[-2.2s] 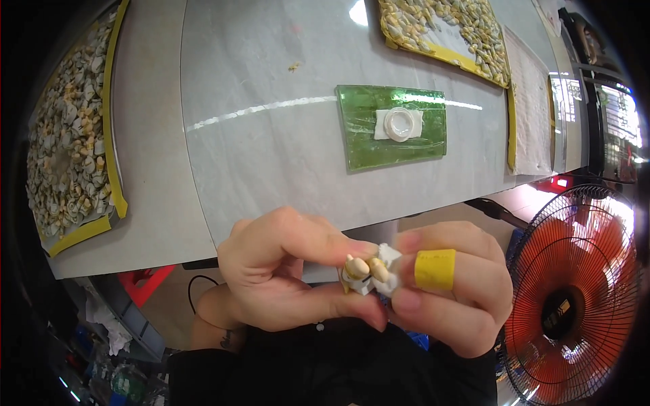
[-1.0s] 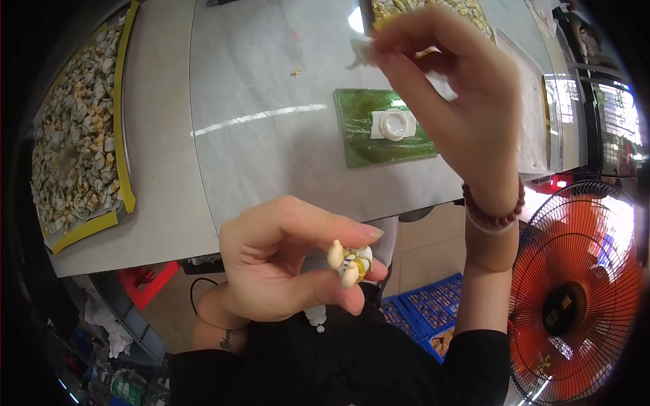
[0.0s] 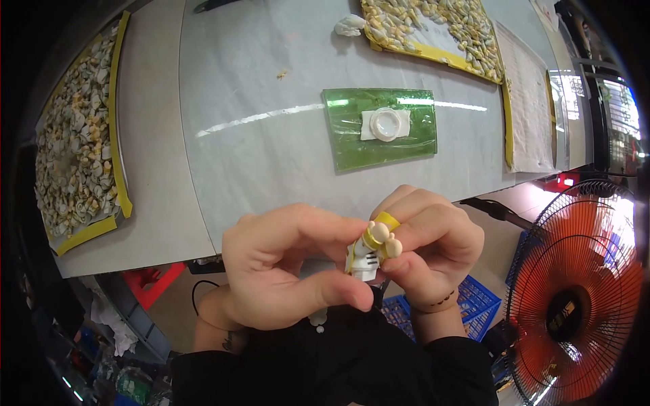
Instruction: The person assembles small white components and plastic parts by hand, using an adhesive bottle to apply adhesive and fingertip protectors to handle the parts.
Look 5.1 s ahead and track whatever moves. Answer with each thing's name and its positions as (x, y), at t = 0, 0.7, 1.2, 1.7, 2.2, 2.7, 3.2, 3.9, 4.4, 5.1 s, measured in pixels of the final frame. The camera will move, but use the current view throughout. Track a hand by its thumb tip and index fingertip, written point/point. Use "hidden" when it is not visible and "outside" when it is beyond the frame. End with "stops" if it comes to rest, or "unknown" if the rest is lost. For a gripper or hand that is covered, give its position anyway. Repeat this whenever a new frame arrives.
white and gold figurine torso: hidden hidden hidden hidden hidden hidden hidden hidden (83, 50) (139, 117)
left hand: (365, 307)/(363, 227) (42, 179)/(35, 155) unknown
right hand: (373, 262)/(380, 243) (427, 396)/(473, 378) (447, 380)/(547, 370) (455, 186)/(464, 161) (451, 184)/(456, 164) (448, 185)/(451, 165) (449, 178)/(451, 164) (446, 173)/(450, 160) (514, 165)/(517, 154) (454, 20)/(454, 17)

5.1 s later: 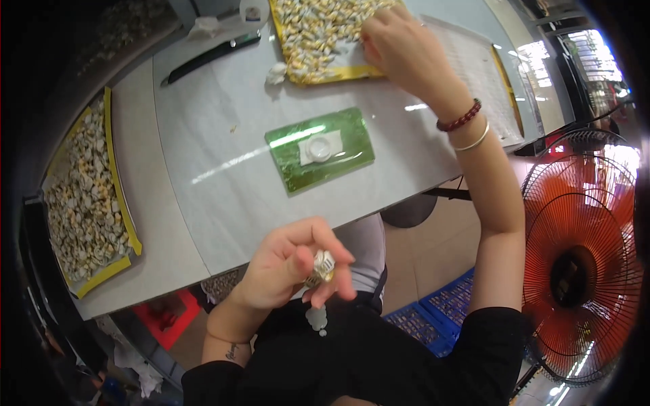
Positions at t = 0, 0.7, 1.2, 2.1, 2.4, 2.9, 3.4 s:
white and gold figurine torso: (322, 267) (280, 236) (278, 251) (275, 253) (281, 249) (315, 253) (325, 256)
white and gold figurine torso: (141, 180) (244, 247) (254, 247) (251, 252) (250, 250) (279, 253) (286, 254)
small figurine arm with gold cuff: hidden (349, 149) (338, 147) (327, 147) (327, 150) (317, 240) (326, 247)
left hand: (302, 257)/(349, 257) (235, 240)/(296, 225) (251, 259)/(296, 239) (254, 266)/(291, 229) (249, 254)/(292, 237) (294, 244)/(332, 246) (308, 247)/(331, 252)
right hand: (373, 34)/(374, 31) (368, 155)/(356, 144) (357, 144)/(349, 138) (350, 142)/(340, 139) (351, 145)/(340, 144) (325, 244)/(332, 231) (328, 251)/(339, 237)

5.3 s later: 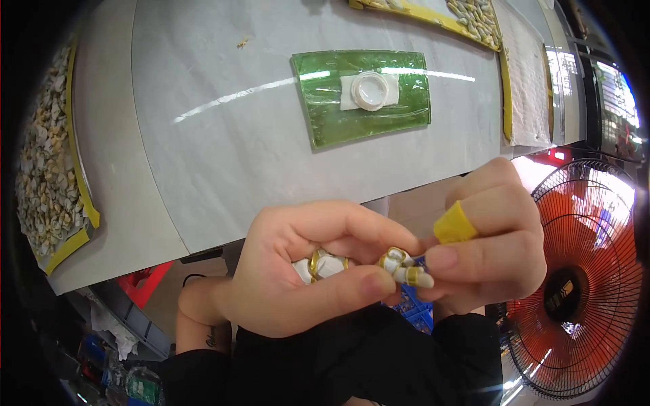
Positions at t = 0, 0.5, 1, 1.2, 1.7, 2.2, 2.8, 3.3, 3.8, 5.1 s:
white and gold figurine torso: (395, 263) (358, 242) (379, 252) (367, 253) (353, 243) (321, 244) (333, 258) (349, 278) (355, 269) (358, 284)
white and gold figurine torso: (325, 265) (320, 259) (314, 252) (304, 251) (282, 249) (259, 246) (269, 252) (282, 262) (285, 256) (290, 271)
small figurine arm with gold cuff: (414, 276) (348, 221) (375, 237) (370, 227) (356, 215) (314, 232) (352, 246) (365, 271) (368, 266) (373, 282)
small figurine arm with gold cuff: hidden hidden hidden hidden (488, 117) (445, 114) hidden hidden hidden (387, 256)
left hand: (390, 283)/(417, 241) (329, 245)/(390, 223) (353, 256)/(383, 221) (330, 259)/(381, 224) (320, 236)/(370, 222) (285, 255)/(345, 210) (304, 261)/(355, 224) (328, 274)/(364, 259) (332, 269)/(364, 253) (341, 291)/(366, 269)
right hand: (400, 290)/(437, 254) (574, 125)/(578, 114) (514, 55)/(511, 42) (518, 58)/(521, 54) (484, 124)/(490, 106) (453, 124)/(446, 111) (389, 213)/(407, 201) (379, 276)/(380, 252) (375, 287)/(386, 254) (386, 304)/(393, 286)

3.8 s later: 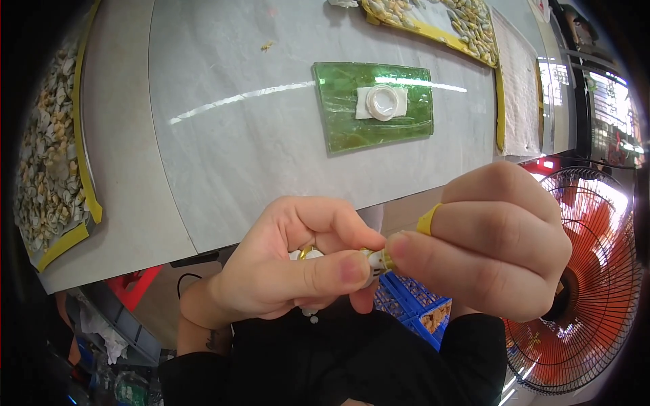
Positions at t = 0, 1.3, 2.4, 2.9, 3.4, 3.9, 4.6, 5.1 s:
white and gold figurine torso: (372, 264) (375, 278) (376, 279) (380, 297) (387, 290) (384, 291) (388, 285) (393, 284)
white and gold figurine torso: (307, 254) (310, 268) (315, 272) (305, 299) (311, 304) hidden hidden hidden
small figurine arm with gold cuff: (384, 261) (388, 276) hidden (400, 309) (404, 307) (407, 315) (409, 307) (414, 308)
small figurine arm with gold cuff: hidden (403, 250) (408, 256) (422, 281) (433, 280) (436, 291) (434, 279) (437, 282)
left hand: (352, 264)/(378, 250) (361, 284)/(379, 265) (366, 296)/(388, 252) (378, 314)/(395, 261) (385, 315)/(386, 272) (370, 315)/(380, 294) (365, 308)/(371, 265) (388, 328)/(395, 314)
right hand: (389, 280)/(405, 247) (401, 295)/(413, 274) (398, 285)/(400, 265) (410, 290)/(417, 288) (410, 295)/(417, 301) (412, 304)/(419, 310) (400, 303)/(418, 299) (403, 303)/(418, 301)

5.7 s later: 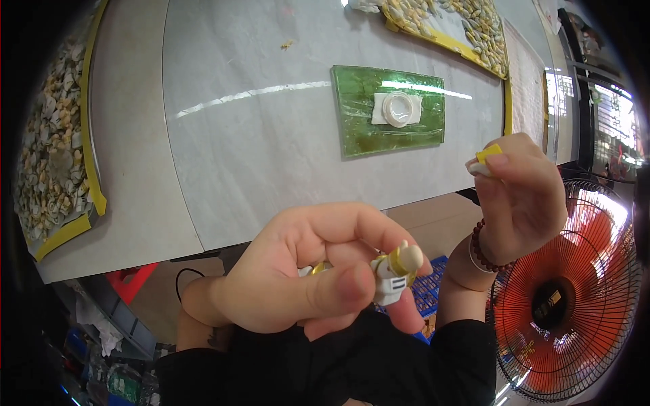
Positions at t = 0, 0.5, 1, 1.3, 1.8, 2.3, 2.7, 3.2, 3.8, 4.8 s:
white and gold figurine torso: (389, 281) (347, 251) (334, 256) (365, 253) (381, 251) (377, 251) (392, 284) (390, 263) (383, 267) hidden
white and gold figurine torso: (317, 269) (301, 255) (285, 239) (302, 241) (320, 243) (305, 248) (310, 253) (317, 259) (315, 268) hidden
small figurine arm with gold cuff: (404, 260) (324, 233) (308, 245) (358, 231) (389, 237) (396, 275) (410, 307) (409, 286) (369, 281) hidden
small figurine arm with gold cuff: (478, 168) (410, 113) (400, 108) (471, 219) (417, 248) (407, 254) (409, 279) (415, 261) (392, 283) hidden
left hand: (386, 272)/(398, 259) (301, 245)/(374, 216) (280, 257)/(353, 223) (321, 255)/(380, 219) (363, 265)/(370, 222) (377, 293)/(364, 226) (358, 283)/(381, 279) (385, 282)/(370, 234) (392, 288)/(386, 247) unknown
right hand: (479, 174)/(492, 161) (435, 115)/(436, 106) (425, 109)/(424, 102) (465, 233)/(474, 227) (388, 252)/(451, 252) (392, 257)/(443, 257) (400, 271)/(435, 275) (428, 288)/(450, 251) (378, 256)/(398, 252) (483, 149)/(493, 126)

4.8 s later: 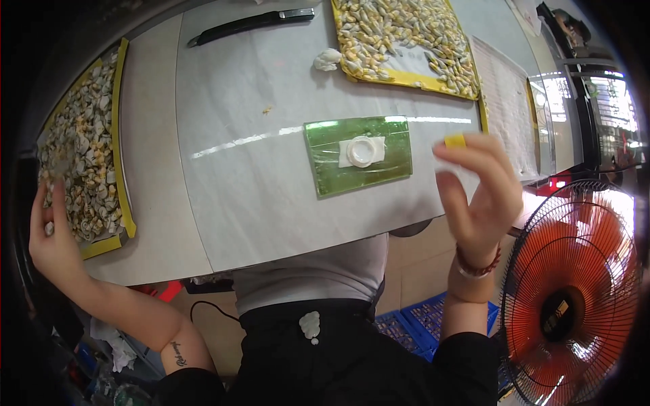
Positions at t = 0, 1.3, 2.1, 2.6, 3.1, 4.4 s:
white and gold figurine torso: hidden (304, 284) (323, 265) (297, 267) (289, 253) (357, 284)
white and gold figurine torso: (49, 228) (271, 272) (274, 272) (282, 274) (295, 271) (312, 270)
small figurine arm with gold cuff: hidden (370, 147) (431, 184) (396, 255) (399, 248) (379, 281)
left hand: (52, 189)/(36, 181) (280, 278)/(324, 260) (315, 275)/(314, 229) (331, 296)/(332, 257) (307, 281)/(328, 235) (343, 269)/(358, 278)
right hand: (445, 172)/(445, 149) (392, 145)/(390, 138) (422, 178)/(426, 170) (405, 260)/(405, 240) (408, 248)/(406, 232) (380, 283)/(400, 277)

